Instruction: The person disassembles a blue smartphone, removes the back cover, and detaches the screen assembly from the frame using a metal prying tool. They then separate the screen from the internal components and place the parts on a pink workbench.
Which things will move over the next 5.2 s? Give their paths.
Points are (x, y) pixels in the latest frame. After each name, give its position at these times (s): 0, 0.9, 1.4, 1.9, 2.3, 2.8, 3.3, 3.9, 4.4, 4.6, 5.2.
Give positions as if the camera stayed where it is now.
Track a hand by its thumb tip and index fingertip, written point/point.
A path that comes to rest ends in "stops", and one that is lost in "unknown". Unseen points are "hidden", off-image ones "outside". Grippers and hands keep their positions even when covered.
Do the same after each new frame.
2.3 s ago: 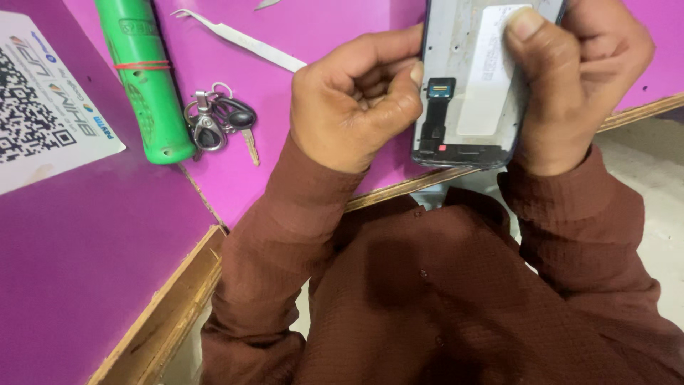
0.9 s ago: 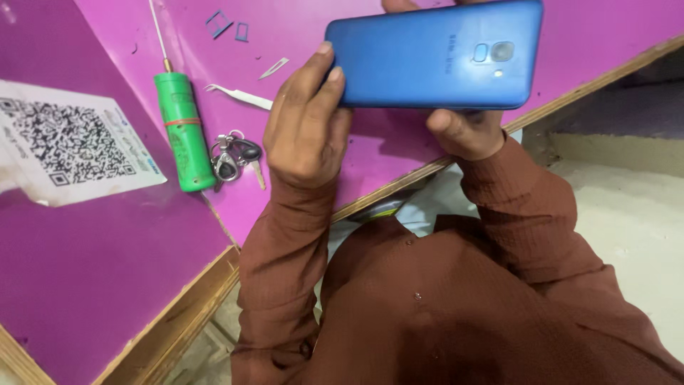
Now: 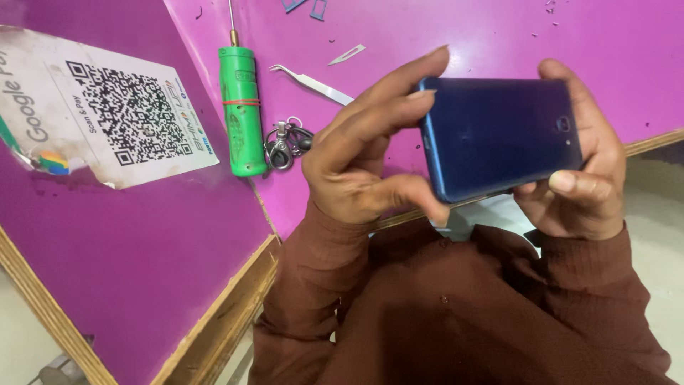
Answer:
blue smartphone without screen: (502, 137) (506, 133) (507, 136) (500, 128) (502, 121) (576, 138) (573, 149) (581, 150) (579, 152) (581, 148) (565, 139)
left hand: (436, 212)/(426, 102) (440, 233)/(454, 168) (455, 230)/(464, 164) (453, 205)/(449, 151) (441, 192)/(436, 148) (429, 176)/(436, 148) (425, 167)/(434, 162) (440, 170)/(433, 177) (444, 169)/(441, 160) (443, 160)/(444, 148) (442, 145)/(434, 148)
right hand: (550, 174)/(548, 65) (520, 144)/(552, 53) (520, 150)/(534, 59) (524, 151)/(525, 61) (538, 148)/(547, 64) (643, 184)/(597, 192) (642, 206)/(599, 204) (638, 184)/(603, 181) (630, 197)/(583, 202) (632, 195)/(599, 195) (602, 176)/(613, 153)

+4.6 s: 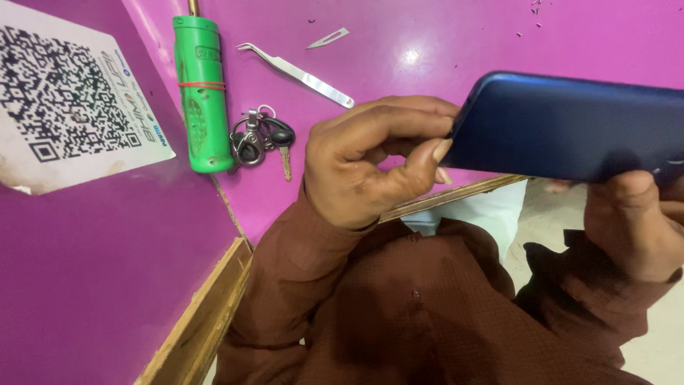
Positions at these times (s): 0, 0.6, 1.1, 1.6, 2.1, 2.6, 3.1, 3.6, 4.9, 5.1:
blue smartphone without screen: (582, 130) (566, 121) (559, 137) (601, 128) (550, 123) (537, 107) (541, 107) (533, 125) (500, 56) (515, 40)
left hand: (443, 149)/(443, 135) (437, 130)/(430, 133) (435, 128)/(425, 133) (446, 103)/(447, 69) (412, 96)/(411, 68) (399, 90)/(403, 78) (408, 100)/(410, 89) (461, 147)/(458, 80) (454, 93)/(443, 30) (454, 88)/(447, 25)
right hand: (623, 177)/(587, 176) (597, 158)/(605, 134) (595, 168)/(652, 108) (629, 171)/outside (622, 169)/(645, 138) (665, 146)/(651, 115) (632, 167)/(651, 139) (595, 177)/(616, 169) (541, 84)/(506, 78) (547, 82)/(515, 79)

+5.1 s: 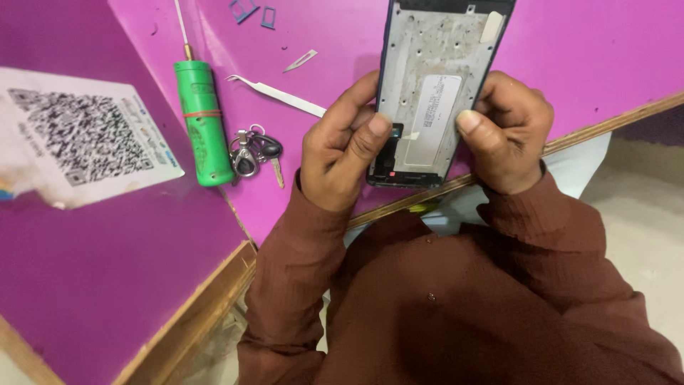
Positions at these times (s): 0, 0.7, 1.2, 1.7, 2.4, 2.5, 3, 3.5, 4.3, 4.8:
blue smartphone without screen: (436, 86) (415, 118) (412, 126) (405, 116) (402, 144) (393, 135) (401, 139) (405, 128) (399, 126) (395, 101)
left hand: (384, 122)/(384, 78) (370, 141)/(380, 98) (364, 120)/(368, 87) (356, 98)/(338, 48) (345, 117)/(325, 71) (342, 117)/(320, 71) (358, 138)/(319, 87) (382, 139)/(333, 79) (399, 183)/(361, 111) (367, 137)/(348, 87)
right hand: (467, 114)/(453, 112) (455, 112)/(436, 120) (430, 104)/(405, 95) (424, 90)/(405, 92) (424, 104)/(410, 106) (415, 99)/(411, 112) (415, 99)/(401, 114) (437, 87)/(418, 101) (426, 114)/(405, 106) (423, 113)/(412, 100)

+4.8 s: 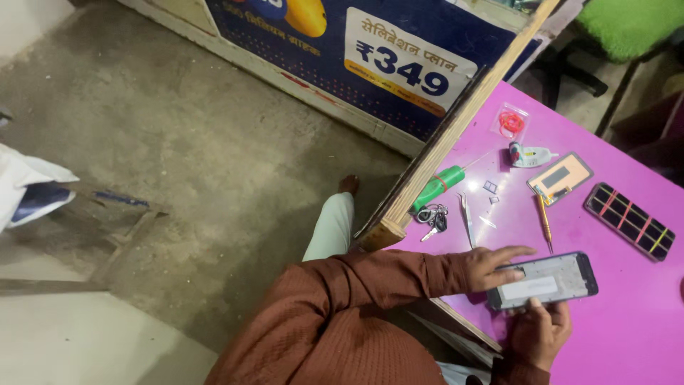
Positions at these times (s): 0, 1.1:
blue smartphone without screen: (541, 282) (468, 226)
left hand: (518, 278)/(534, 251) (500, 286)/(504, 295)
right hand: (537, 303)/(537, 291) (583, 319)/(564, 294)

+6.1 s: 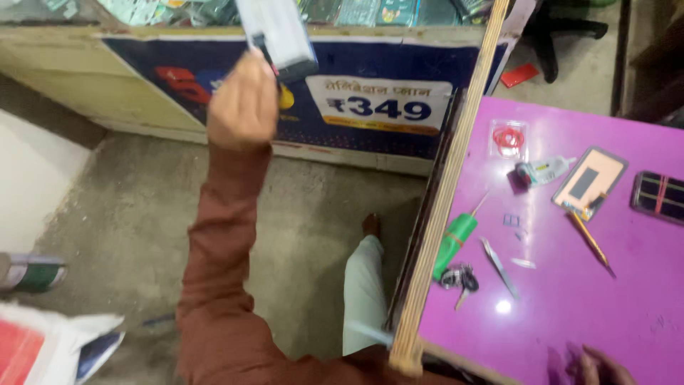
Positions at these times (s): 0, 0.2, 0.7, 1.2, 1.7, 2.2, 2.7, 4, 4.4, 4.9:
blue smartphone without screen: (273, 21) (362, 188) outside outside outside outside outside outside outside outside
left hand: (268, 75)/(266, 66) (339, 254)/(340, 252) outside outside outside outside outside outside outside outside
right hand: (598, 363)/(600, 354) (607, 373)/(593, 348) outside outside outside outside outside outside outside outside

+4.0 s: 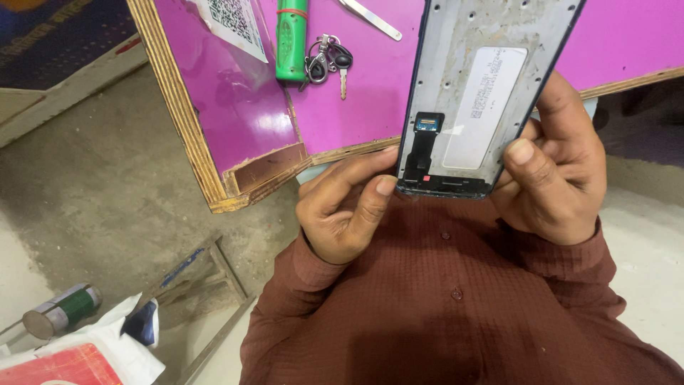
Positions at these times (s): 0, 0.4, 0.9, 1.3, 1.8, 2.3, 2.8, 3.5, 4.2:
blue smartphone without screen: (483, 75) (479, 69) (476, 74) (471, 72) (474, 79) (470, 79) (450, 68) (393, 103) (406, 90)
left hand: (388, 180)/(390, 149) (414, 182)/(404, 158) (416, 170)/(415, 144) (409, 168)/(410, 145) (414, 191)/(410, 164) (402, 188)/(399, 162) (378, 168)/(378, 148) (355, 101)/(392, 94) (368, 88)/(404, 78)
right hand: (519, 142)/(518, 62) (517, 137)/(520, 59) (515, 144)/(519, 57) (507, 142)/(514, 61) (523, 131)/(511, 69) (521, 132)/(506, 69) (471, 135)/(479, 78) (412, 162)/(418, 120) (400, 160)/(399, 142)

